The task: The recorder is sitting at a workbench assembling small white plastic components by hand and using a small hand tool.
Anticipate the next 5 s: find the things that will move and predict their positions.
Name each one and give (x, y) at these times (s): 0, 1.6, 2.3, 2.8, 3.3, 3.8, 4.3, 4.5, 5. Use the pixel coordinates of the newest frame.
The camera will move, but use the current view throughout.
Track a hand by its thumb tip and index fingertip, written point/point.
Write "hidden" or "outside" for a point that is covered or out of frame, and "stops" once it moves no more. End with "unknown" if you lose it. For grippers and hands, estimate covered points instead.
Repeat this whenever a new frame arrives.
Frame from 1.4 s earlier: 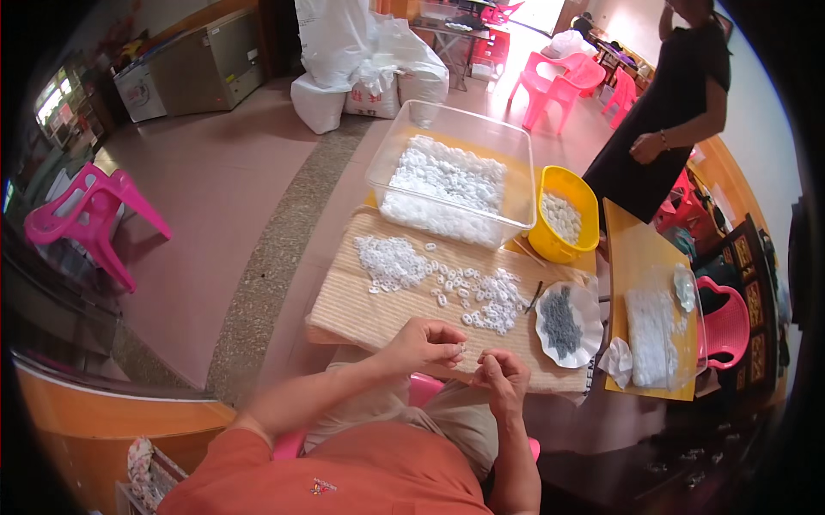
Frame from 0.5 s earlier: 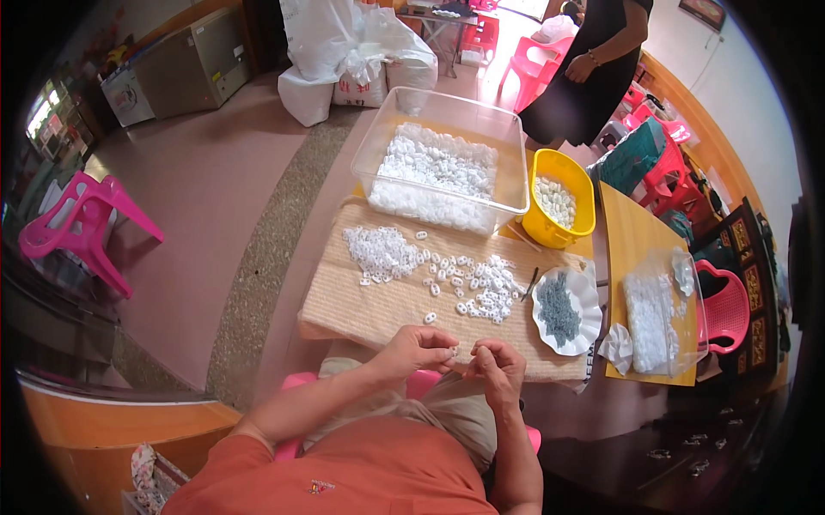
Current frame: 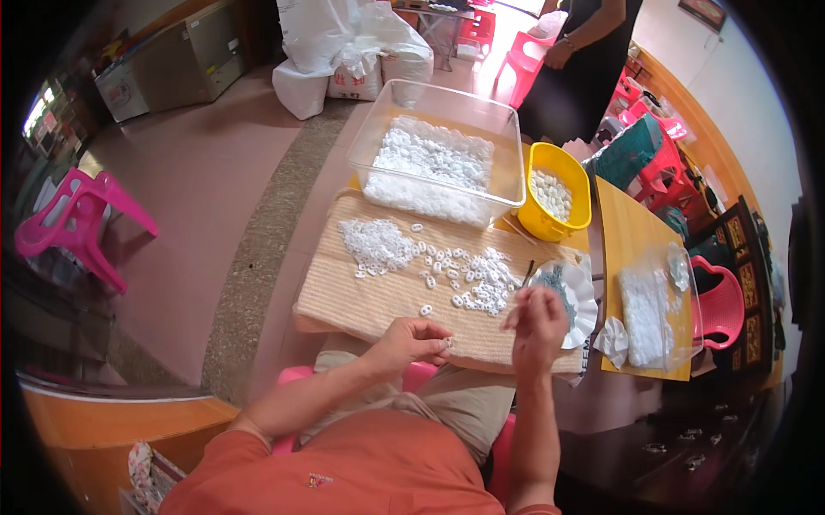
small white plastic base piece: (447, 342) (451, 328) (448, 343) (451, 340) (460, 336) hidden (234, 257) (251, 260) hidden
right hand: (538, 293)/(529, 297) (468, 330)/(463, 326) (463, 339)/(460, 336) (464, 339)/(460, 334) (475, 333)/(471, 336) (463, 327)/(457, 331) (465, 331)/(459, 332) (460, 329)/(456, 332) (452, 317)/(450, 318)

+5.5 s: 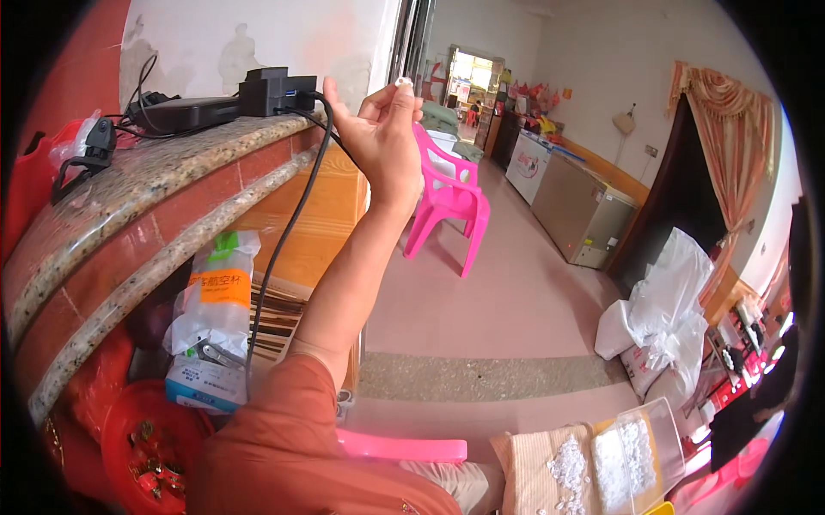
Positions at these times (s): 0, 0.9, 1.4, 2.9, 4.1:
small white plastic base piece: (404, 82) (372, 72) (452, 108) outside outside
left hand: (407, 88)/(337, 79) (384, 81)/(331, 73) (450, 126)/(440, 108) outside outside

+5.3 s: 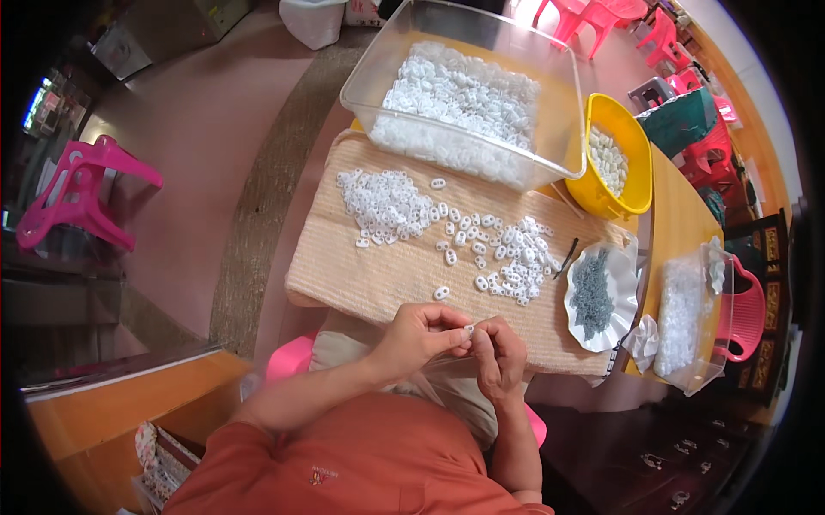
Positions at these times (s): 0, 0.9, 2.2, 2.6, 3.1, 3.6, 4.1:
right hand: (478, 333)/(473, 338) (474, 328)/(466, 326) (477, 332)/(464, 326) (477, 332)/(463, 328) (473, 334)/(465, 330) (469, 332)/(461, 326) (486, 329)/(482, 320)

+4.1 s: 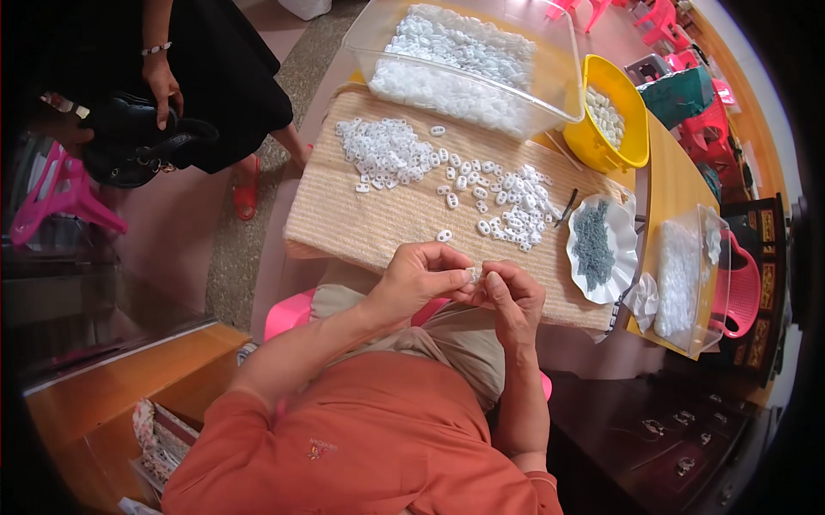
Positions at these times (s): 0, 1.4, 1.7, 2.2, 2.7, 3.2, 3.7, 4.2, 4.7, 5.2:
small white plastic base piece: (473, 274) (470, 272) (462, 265) (468, 263) (458, 245) (453, 243) (454, 241) (458, 247) stops
left hand: (465, 275)/(471, 268) (464, 273)/(468, 266) (457, 268)/(461, 259) (458, 260)/(463, 249) (450, 246)/(455, 237) (447, 243)/(451, 235) (445, 243)/(450, 234) (451, 247)/(455, 239) stops
right hand: (490, 275)/(485, 267) (502, 322)/(506, 305) outside outside (509, 245)/(508, 235) (483, 234)/(487, 227) (491, 252)/(481, 230) (485, 259)/(486, 243) (477, 267)/(480, 245) (481, 268)/(483, 249)

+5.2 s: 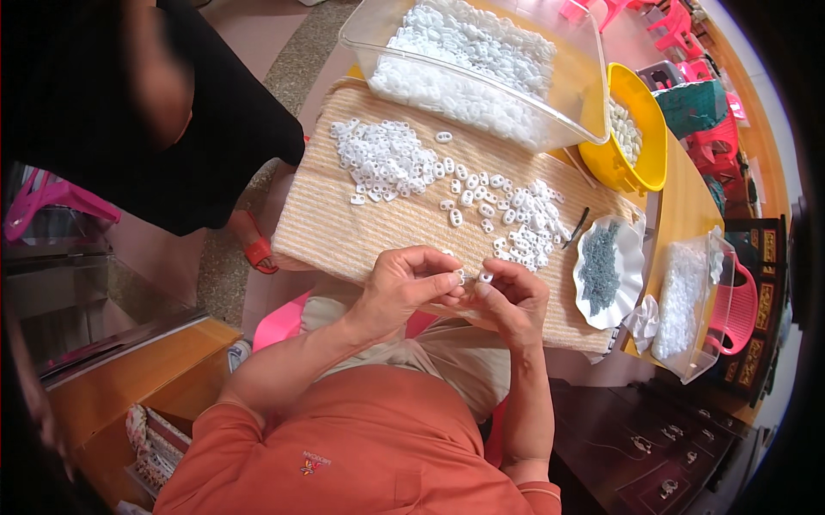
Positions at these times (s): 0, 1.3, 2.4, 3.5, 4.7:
small white plastic base piece: (459, 276) (459, 279) (461, 282) (463, 286) (469, 297)
white oval plastic cover with holes: (485, 277) (478, 276) (477, 280) (470, 285) (472, 295)
left hand: (453, 277)/(459, 268) (456, 281)/(459, 272) (457, 283)/(461, 274) (458, 288)/(462, 279) (459, 291)/(465, 287)
right hand: (481, 286)/(484, 266) (473, 289)/(478, 264) (471, 296)/(475, 270) (469, 299)/(468, 273) (464, 309)/(463, 289)

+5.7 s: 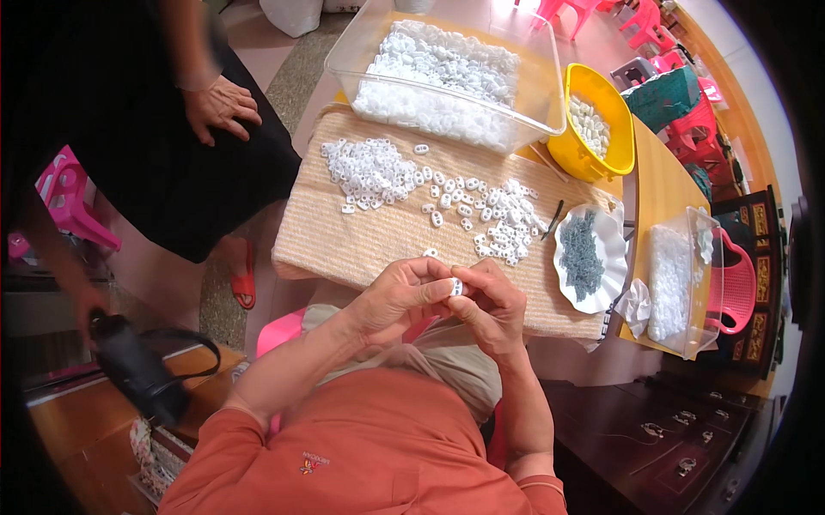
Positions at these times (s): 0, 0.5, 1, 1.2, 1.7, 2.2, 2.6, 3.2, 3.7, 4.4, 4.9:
small white plastic base piece: (455, 287) (455, 292) (455, 285) (456, 286) (456, 282) (451, 281) (446, 283) (451, 307) (442, 310) (452, 306) (455, 300)
white oval plastic cover with holes: (456, 286) (456, 292) (458, 284) (458, 286) (458, 282) (452, 281) (447, 283) (451, 307) (442, 310) (452, 306) (455, 300)
left hand: (446, 285)/(450, 282) (445, 289)/(454, 281) (443, 281)/(458, 277) (445, 282)/(459, 278) (443, 277)/(454, 274) (441, 272)/(449, 274) (438, 274)/(444, 277) (447, 297)/(448, 299) (444, 300)/(445, 298) (446, 298)/(449, 298) (446, 292)/(447, 291)
right hand: (448, 301)/(448, 275) (446, 304)/(445, 277) (455, 302)/(453, 279) (452, 302)/(452, 280) (450, 299)/(450, 283) (445, 293)/(458, 273) (439, 292)/(455, 283) (544, 363)/(557, 351) unknown

